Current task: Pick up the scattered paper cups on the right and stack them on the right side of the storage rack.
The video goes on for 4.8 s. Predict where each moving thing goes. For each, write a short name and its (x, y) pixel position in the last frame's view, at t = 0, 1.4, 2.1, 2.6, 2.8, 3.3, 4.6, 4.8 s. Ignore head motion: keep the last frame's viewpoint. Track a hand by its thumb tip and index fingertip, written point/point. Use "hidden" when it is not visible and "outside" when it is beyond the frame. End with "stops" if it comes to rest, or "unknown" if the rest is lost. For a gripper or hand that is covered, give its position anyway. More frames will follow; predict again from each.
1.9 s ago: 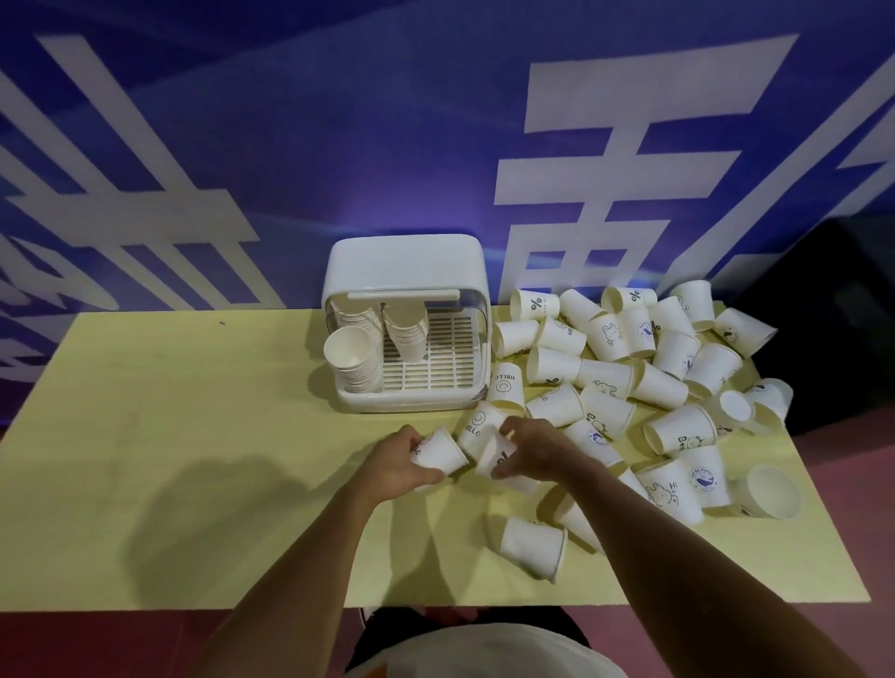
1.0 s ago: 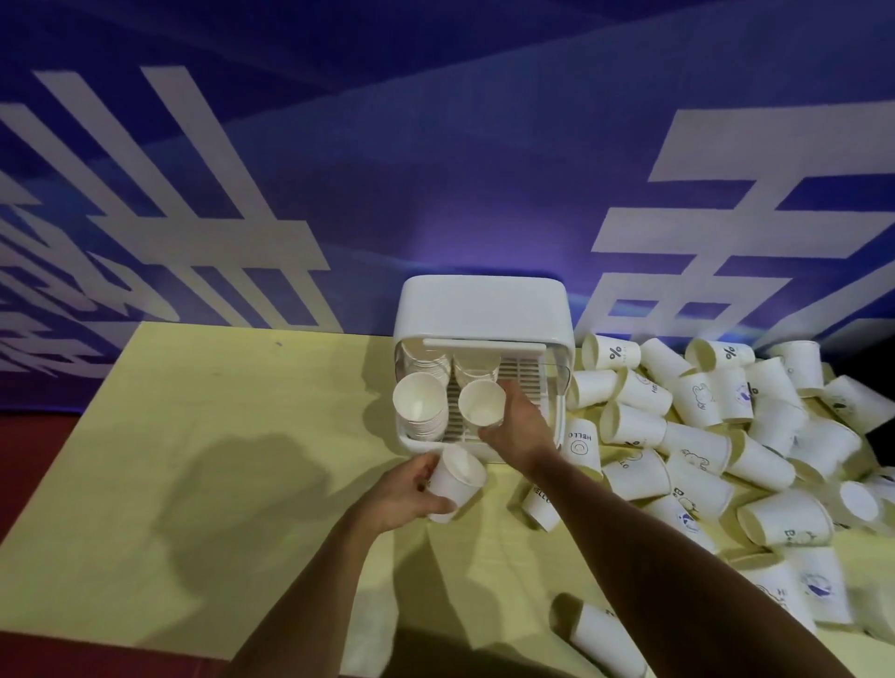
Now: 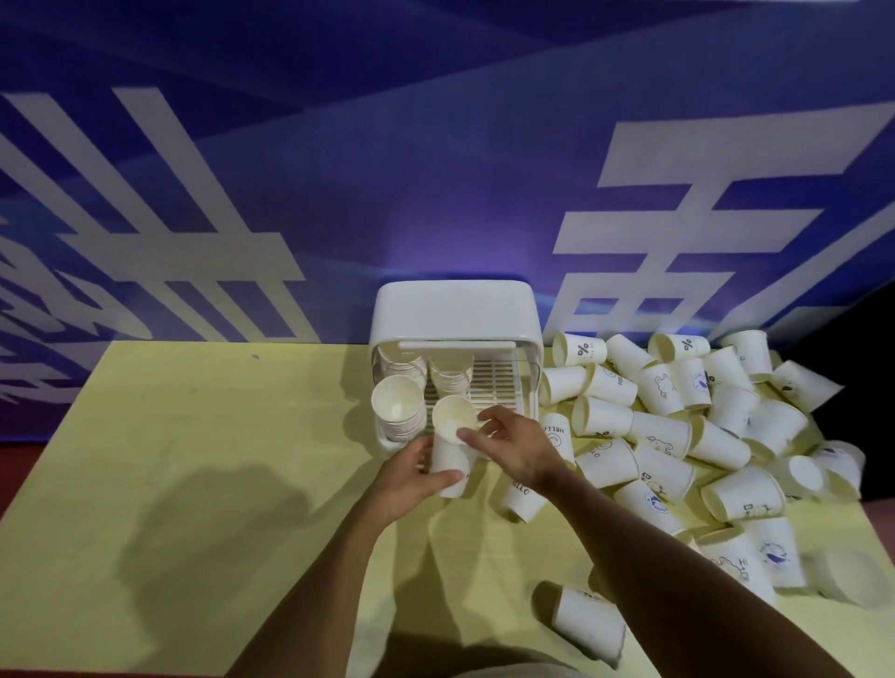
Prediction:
white paper cup: (450, 471) (452, 419) hidden hidden hidden hidden hidden hidden
HELLO smiley paper cup: (524, 499) (524, 499) (538, 484) (540, 483) (536, 486) (491, 457) (455, 412) (452, 412)
white printed paper cup: (606, 463) (606, 463) (603, 464) (593, 468) (598, 458) (567, 420) (540, 404) (501, 393)
left hand: (462, 478)/(451, 443) (463, 485)/(446, 469) (547, 508)/(519, 476) (555, 502)/(533, 468) (549, 506)/(528, 467) (502, 473)/(483, 438) (477, 433)/(445, 407) (465, 448)/(452, 439)
right hand: (462, 429)/(476, 421) (457, 426)/(474, 393) (616, 479)/(629, 458) (625, 444)/(628, 450) (618, 439)/(621, 445) (559, 422)/(568, 426) (529, 416)/(549, 386) (492, 409)/(512, 373)

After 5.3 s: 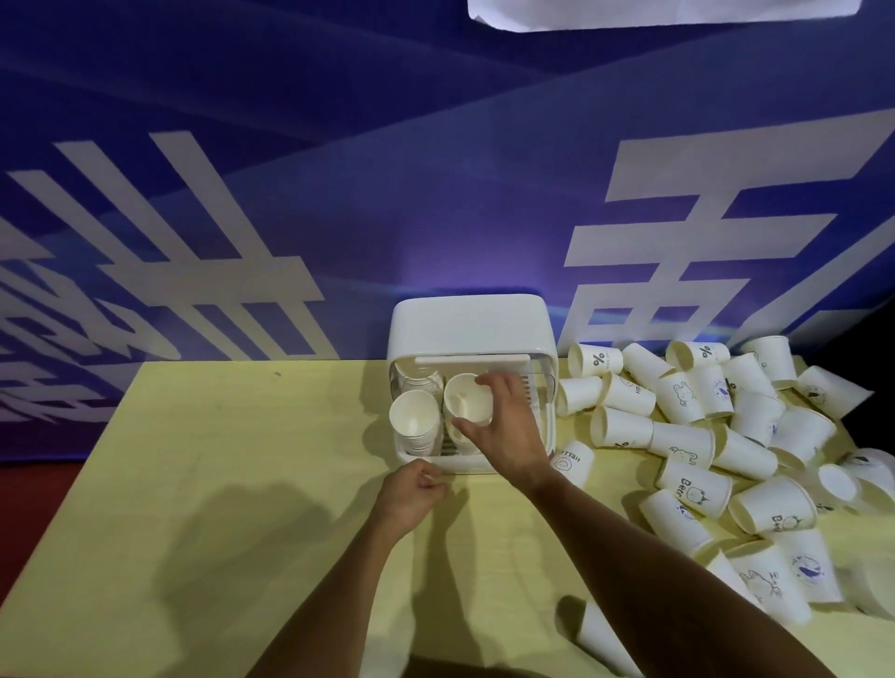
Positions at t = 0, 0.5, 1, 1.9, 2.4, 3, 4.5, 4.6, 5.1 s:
white printed paper cup: (468, 401) (466, 421) stops
HELLO smiley paper cup: (571, 464) (571, 464) (571, 464) (575, 479) (520, 479) (491, 488) (528, 400) (521, 399) (512, 413)
paper cup with blue logo: (674, 520) (674, 520) (670, 508) (657, 489) (573, 435) (522, 417) (507, 424) (507, 424) hidden
left hand: (446, 489)/(440, 478) (473, 497)/(466, 488) (570, 512)/(520, 486) (594, 493)/(548, 478) (531, 486)/(502, 462) (486, 489)/(483, 460) (500, 470)/(487, 456) (500, 476)/(487, 466) (502, 483)/(491, 476)
right hand: (454, 419)/(478, 382) (503, 442)/(516, 415) (647, 511)/(664, 489) (645, 516)/(673, 496) (565, 458)/(593, 421) (513, 438)/(507, 399) (516, 423)/(539, 387) (512, 420)/(534, 383) (506, 438)/(534, 400)

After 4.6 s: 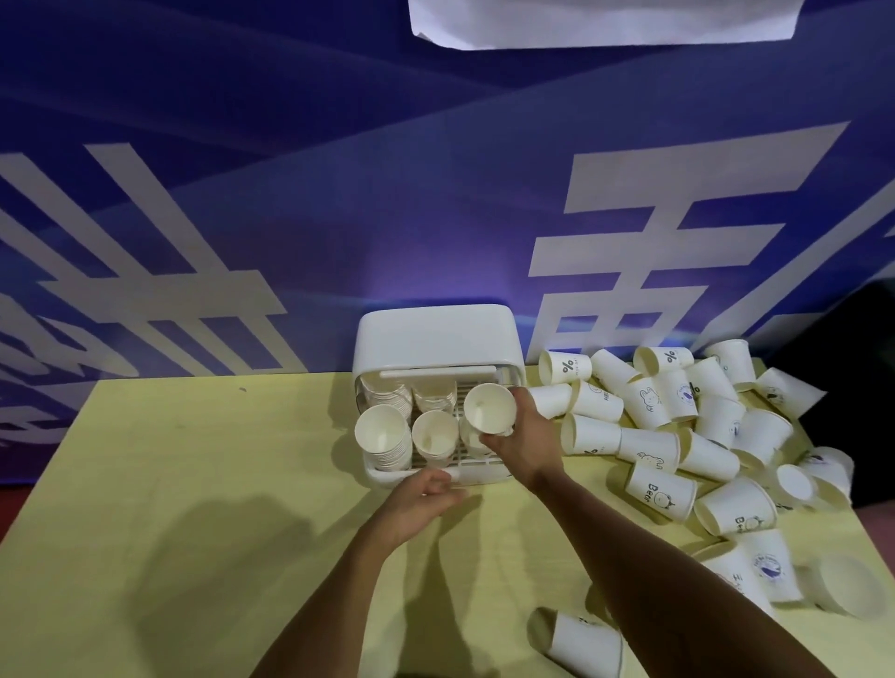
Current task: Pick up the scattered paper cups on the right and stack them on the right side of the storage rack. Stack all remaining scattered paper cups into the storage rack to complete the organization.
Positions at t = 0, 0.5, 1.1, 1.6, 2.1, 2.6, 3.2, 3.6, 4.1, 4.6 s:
paper cup with blue logo: (636, 614) (636, 614) (636, 614) (627, 606) (613, 586) (520, 449) (433, 415) (435, 432) stops
white paper cup: (585, 644) (585, 644) (585, 644) (593, 658) (553, 607) (490, 545) (433, 522) (426, 506) (482, 447) (480, 415)
left hand: (467, 491)/(456, 480) (470, 497)/(460, 490) (574, 637)/(559, 573) outside/(581, 605) (548, 640)/(543, 576) (494, 576)/(477, 534) (437, 552)/(421, 519) (432, 535)/(419, 497) (474, 507)/(459, 476) (453, 509)/(443, 490)
right hand: (480, 433)/(501, 394) (475, 451)/(502, 411) (612, 556)/(610, 529) (629, 621)/(624, 568) (615, 593)/(615, 545) (514, 474)/(530, 428) (431, 436)/(442, 426) (444, 447)/(453, 437) (475, 445)/(493, 421) (467, 435)/(491, 398)

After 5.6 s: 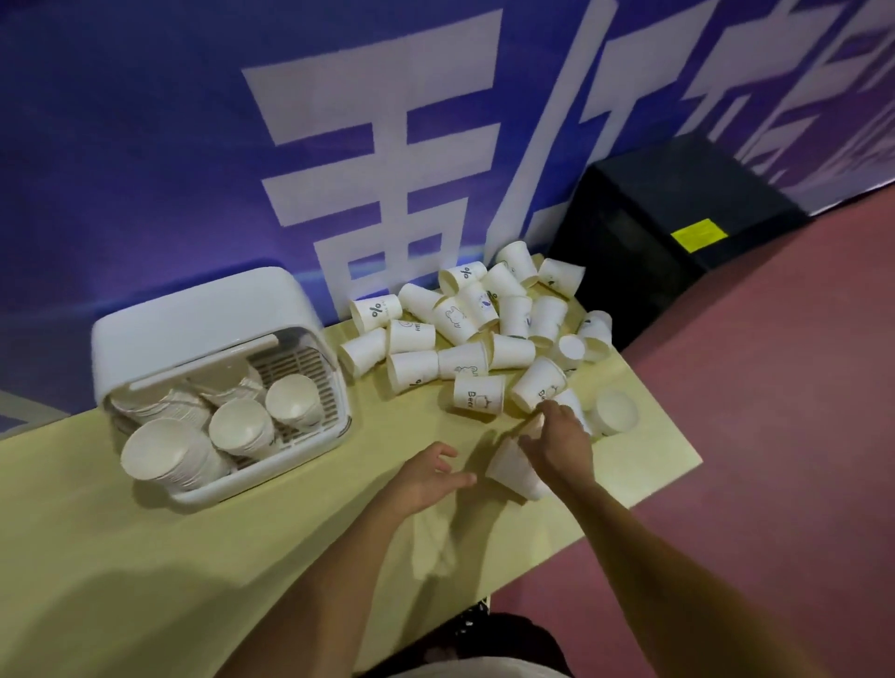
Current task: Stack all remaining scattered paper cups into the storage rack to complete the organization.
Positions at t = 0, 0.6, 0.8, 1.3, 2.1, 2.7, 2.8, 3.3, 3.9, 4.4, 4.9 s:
HELLO smiley paper cup: (515, 468) (525, 482) (500, 468) (310, 425) (264, 396) (284, 386) (284, 386) (284, 386) hidden hidden hidden
paper cup with dinosaur drawing: (536, 435) (525, 446) (513, 446) (425, 441) (388, 437) (321, 403) (311, 403) (255, 387) (288, 394) stops
left hand: (477, 477)/(458, 458) (516, 462)/(481, 441) (497, 452)/(467, 434) (327, 422)/(290, 395) (299, 409)/(250, 382) (339, 409)/(301, 393) (328, 406)/(289, 388) (290, 391)/(229, 379) (306, 413)/(255, 388) (291, 455)/(282, 450) (293, 484)/(287, 479)
right hand: (521, 438)/(535, 412) (529, 459)/(537, 428) (513, 460)/(526, 433) (417, 459)/(439, 425) (377, 449)/(392, 414) (332, 431)/(325, 387) (333, 431)/(324, 388) (353, 422)/(347, 404) (336, 410)/(341, 379) (289, 419)/(312, 372) (270, 420)/(300, 376)

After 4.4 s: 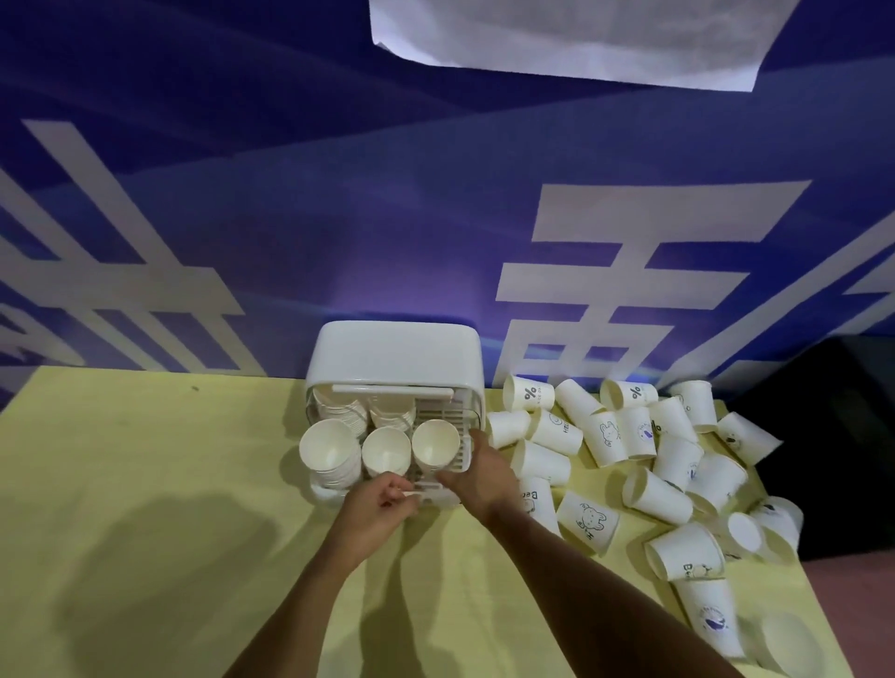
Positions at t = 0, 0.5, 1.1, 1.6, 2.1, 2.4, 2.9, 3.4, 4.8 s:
paper cup with dinosaur drawing: (435, 446) (434, 443) (437, 412) stops
paper cup with Bear print: (537, 503) (537, 503) (537, 503) (537, 503) (543, 505) (545, 501) (483, 494) (431, 485) (445, 449)
paper cup with animal drawing: (587, 521) (587, 521) (587, 521) (587, 521) (584, 518) (585, 512) (542, 485) (497, 461) (499, 466)
left hand: (419, 504)/(414, 495) (408, 532)/(403, 522) (403, 521)/(400, 519) (450, 528)/(432, 521) (551, 527)/(509, 513) (559, 528)/(520, 508) (495, 502)/(461, 487) (444, 476)/(419, 481) (497, 496)/(479, 440)
right hand: (432, 470)/(464, 434) (414, 461)/(450, 431) (419, 416)/(446, 398) (509, 497)/(507, 481) (592, 555)/(614, 504) (586, 546)/(615, 506) (532, 505)/(570, 473) (486, 479)/(515, 434) (488, 481)/(514, 445)

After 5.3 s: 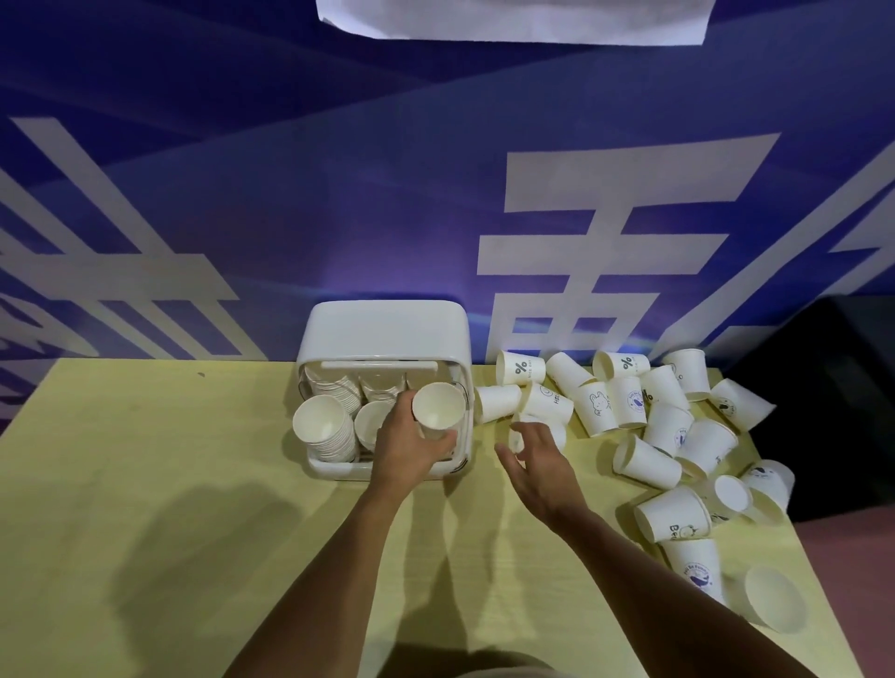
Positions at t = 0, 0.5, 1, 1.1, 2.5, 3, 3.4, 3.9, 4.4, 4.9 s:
white printed paper cup: (540, 432) (540, 432) (540, 432) (540, 432) (519, 425) (430, 413) (431, 415) (436, 426) (440, 437) hidden
HELLO smiley paper cup: (547, 405) (547, 405) (547, 405) (547, 405) (545, 397) (512, 422) (506, 437) (443, 429) (421, 399) (435, 417)
left hand: (459, 433)/(428, 398) (453, 436)/(420, 397) (495, 438)/(481, 432) (510, 435)/(497, 428) (527, 417)/(502, 402) (450, 425)/(414, 391) (449, 431)/(416, 392) (456, 442)/(424, 408) (442, 418)/(409, 377) (453, 433)/(422, 397)
right hand: (498, 445)/(510, 428) (509, 457)/(520, 439) (535, 468)/(553, 438) (543, 462)/(561, 431) (532, 406)/(561, 391) (501, 430)/(530, 410) (500, 448)/(527, 416) (441, 452)/(464, 414) (490, 469)/(495, 436) (526, 492)/(526, 460)

